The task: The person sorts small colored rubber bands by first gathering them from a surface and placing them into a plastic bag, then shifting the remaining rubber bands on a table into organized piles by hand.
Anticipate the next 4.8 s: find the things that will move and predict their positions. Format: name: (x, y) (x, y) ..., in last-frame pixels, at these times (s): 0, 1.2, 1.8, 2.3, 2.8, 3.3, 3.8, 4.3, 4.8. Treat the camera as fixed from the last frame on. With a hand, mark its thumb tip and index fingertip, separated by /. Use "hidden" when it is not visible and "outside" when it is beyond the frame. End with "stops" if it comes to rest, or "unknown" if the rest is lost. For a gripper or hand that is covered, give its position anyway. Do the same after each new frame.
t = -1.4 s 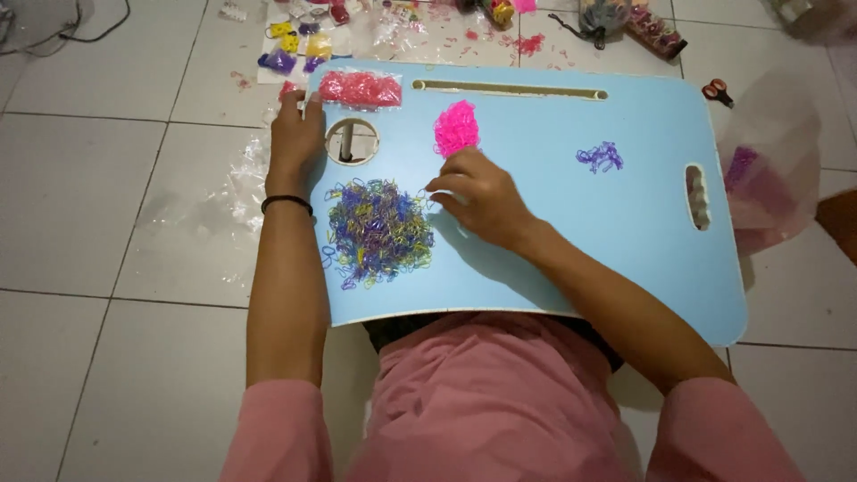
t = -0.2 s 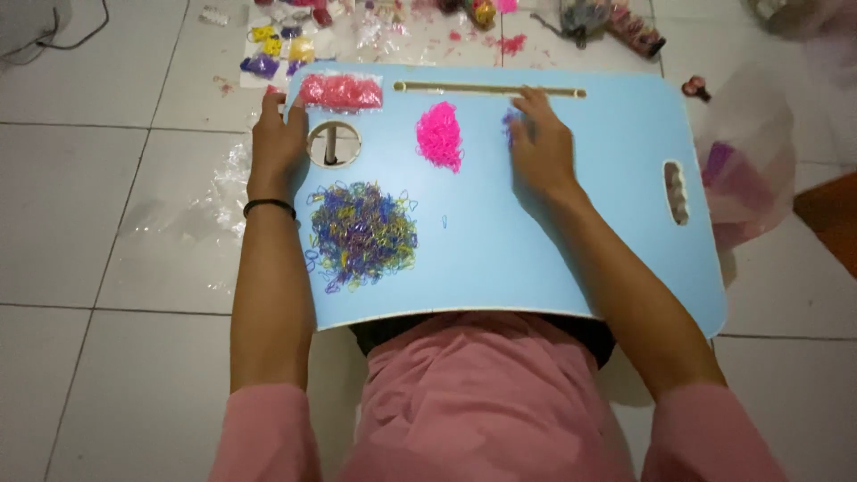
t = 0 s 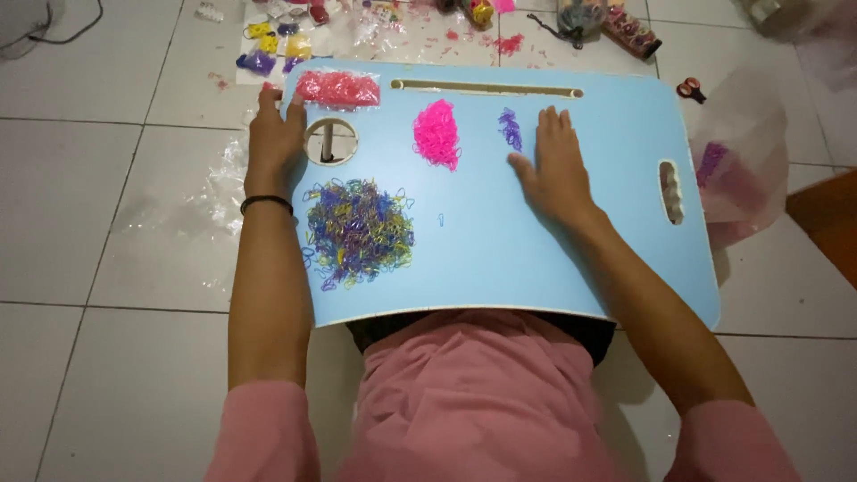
small bunch of blue and yellow rubber bands: hidden hidden hidden hidden hidden (452, 237) (474, 235) (478, 238) (471, 242)
left hand: (296, 101)/(286, 97) (299, 96)/(286, 91) (302, 83)/(292, 58) (395, 201)/(395, 186) (406, 221)/(412, 208) (442, 240)/(447, 237) (458, 222)/(453, 216) (473, 223)/(480, 218) (476, 218)/(481, 209)
right hand: (515, 158)/(543, 114) (410, 210)/(400, 184) (475, 202)/(474, 191) (433, 236)/(428, 212) (482, 213)/(477, 202) (527, 154)/(524, 151) (528, 157)/(525, 155) (525, 160)/(525, 155) (526, 166)/(526, 156)

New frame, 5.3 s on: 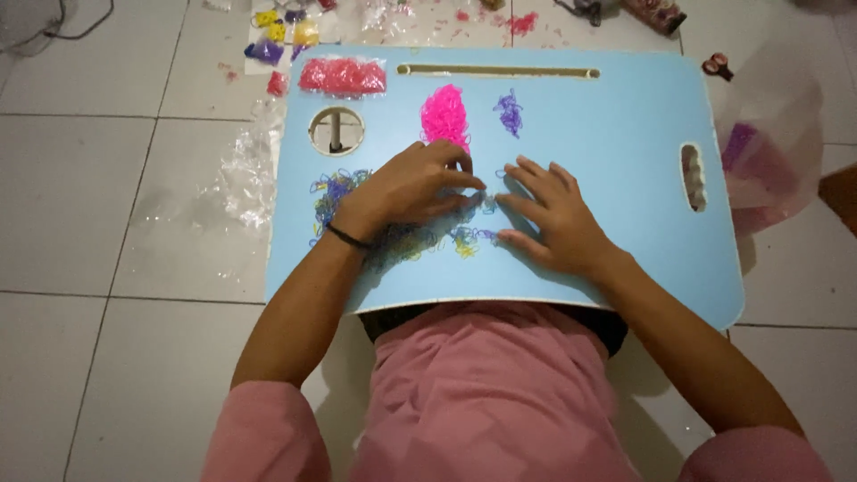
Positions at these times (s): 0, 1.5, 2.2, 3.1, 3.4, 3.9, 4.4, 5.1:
left hand: (466, 199)/(477, 190) (456, 196)/(475, 195) (447, 197)/(474, 194) (469, 213)/(491, 213) (462, 211)/(487, 212) (461, 207)/(479, 211) (460, 203)/(479, 203) (468, 228)/(483, 232)
right hand: (495, 236)/(494, 197) (490, 253)/(482, 208) (491, 238)/(488, 188) (495, 229)/(503, 209) (493, 231)/(493, 211) (499, 225)/(494, 198) (499, 232)/(494, 215) (498, 260)/(487, 242)

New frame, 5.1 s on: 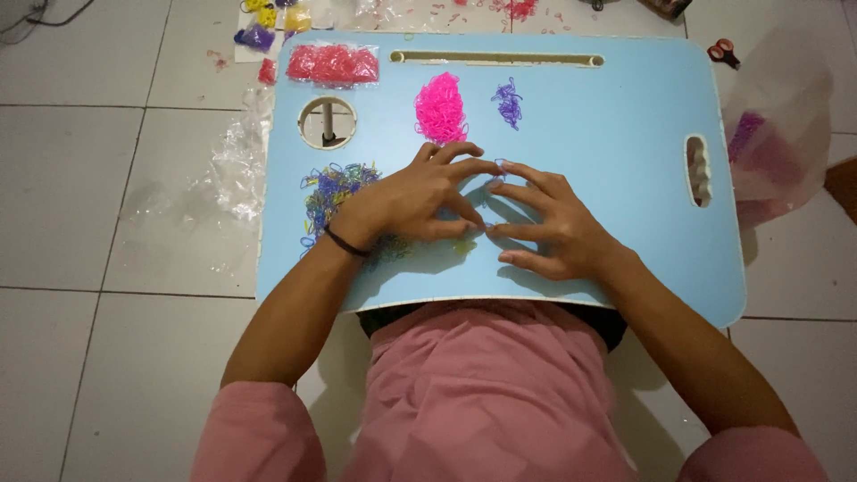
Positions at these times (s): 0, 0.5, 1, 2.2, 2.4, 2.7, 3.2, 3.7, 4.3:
left hand: (467, 222)/(482, 226) (463, 200)/(487, 197) (458, 193)/(482, 195) (455, 215)/(463, 198) (457, 217)/(461, 197) (456, 218)/(458, 196) (444, 220)/(452, 189) (444, 219)/(456, 184) (451, 215)/(461, 179)
right hand: (497, 256)/(486, 238) (496, 230)/(496, 217) (499, 229)/(500, 218) (490, 269)/(474, 218) (491, 281)/(467, 232) (488, 260)/(485, 216) (488, 250)/(488, 196) (483, 285)/(472, 231) (481, 290)/(456, 237)

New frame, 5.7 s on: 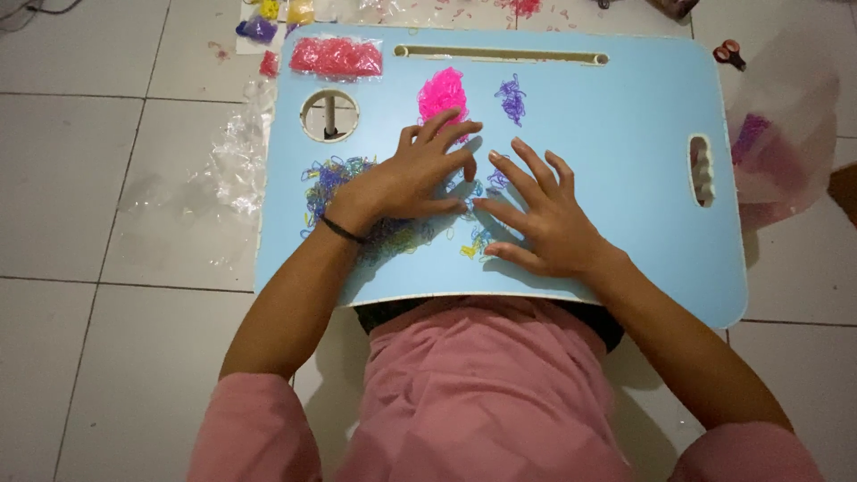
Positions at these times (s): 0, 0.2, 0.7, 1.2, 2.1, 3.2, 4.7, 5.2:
left hand: (462, 202)/(467, 180) (459, 192)/(462, 176) (460, 202)/(467, 178) (463, 205)/(468, 175) (459, 197)/(464, 164) (433, 151)/(446, 152) (419, 137)/(442, 122) (417, 133)/(441, 121)
right hand: (481, 249)/(473, 206) (483, 257)/(472, 211) (481, 263)/(474, 219) (481, 262)/(478, 226) (481, 244)/(487, 205) (478, 229)/(473, 184) (474, 193)/(473, 186) (454, 181)/(454, 178)

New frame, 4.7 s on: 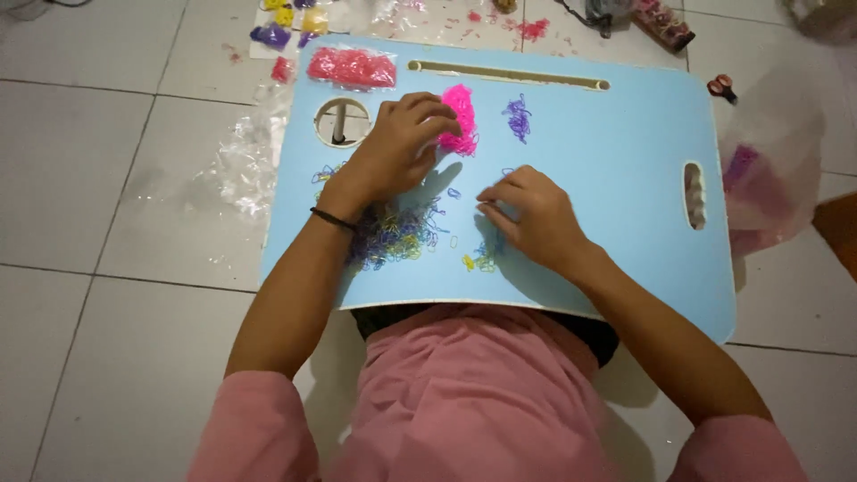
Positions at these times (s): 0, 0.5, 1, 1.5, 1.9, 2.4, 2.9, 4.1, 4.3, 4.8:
left hand: (432, 147)/(456, 135) (430, 143)/(455, 133) (431, 148)/(452, 135) (438, 193)/(459, 142) (429, 200)/(460, 142) (448, 206)/(473, 145) (434, 183)/(462, 136) (421, 167)/(448, 123) (420, 168)/(449, 121) (423, 193)/(459, 131)
right hand: (483, 204)/(483, 197) (463, 192)/(464, 189) (506, 178)/(503, 183) (454, 223)/(443, 212) (499, 207)/(493, 194) (468, 226)/(456, 208) (454, 219)/(443, 206) (483, 239)/(480, 232) (453, 247)/(439, 228) (460, 247)/(446, 224)

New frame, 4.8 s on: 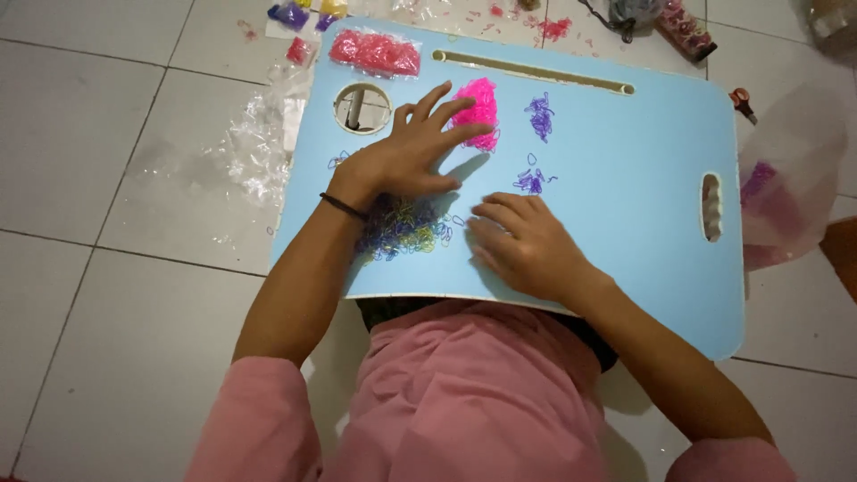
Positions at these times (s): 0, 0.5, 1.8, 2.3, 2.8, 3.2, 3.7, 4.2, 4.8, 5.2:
pile of purple rubber bands: (540, 116) (540, 116) (540, 116) (540, 116) (540, 116) (540, 116) (540, 116) (543, 124) (546, 130) (544, 141)
small cluster of purple rubber bands: (533, 179) (533, 179) (533, 179) (533, 179) (533, 179) (527, 185) (534, 184) (546, 140) hidden hidden
left hand: (442, 190)/(485, 130) (448, 178)/(481, 123) (475, 199)/(503, 146) (462, 206)/(498, 142) (462, 175)/(490, 118) (460, 153)/(479, 103) (456, 146)/(476, 95) (449, 147)/(474, 93) (447, 142)/(466, 88) (444, 136)/(462, 83)
right hand: (479, 247)/(468, 223) (472, 245)/(461, 226) (479, 247)/(471, 236) (481, 239)/(476, 224) (512, 219)/(498, 205) (554, 207)/(524, 184) (536, 208)/(548, 149) (512, 151)/(571, 89) (523, 139)/(532, 110) (524, 148)/(556, 94)

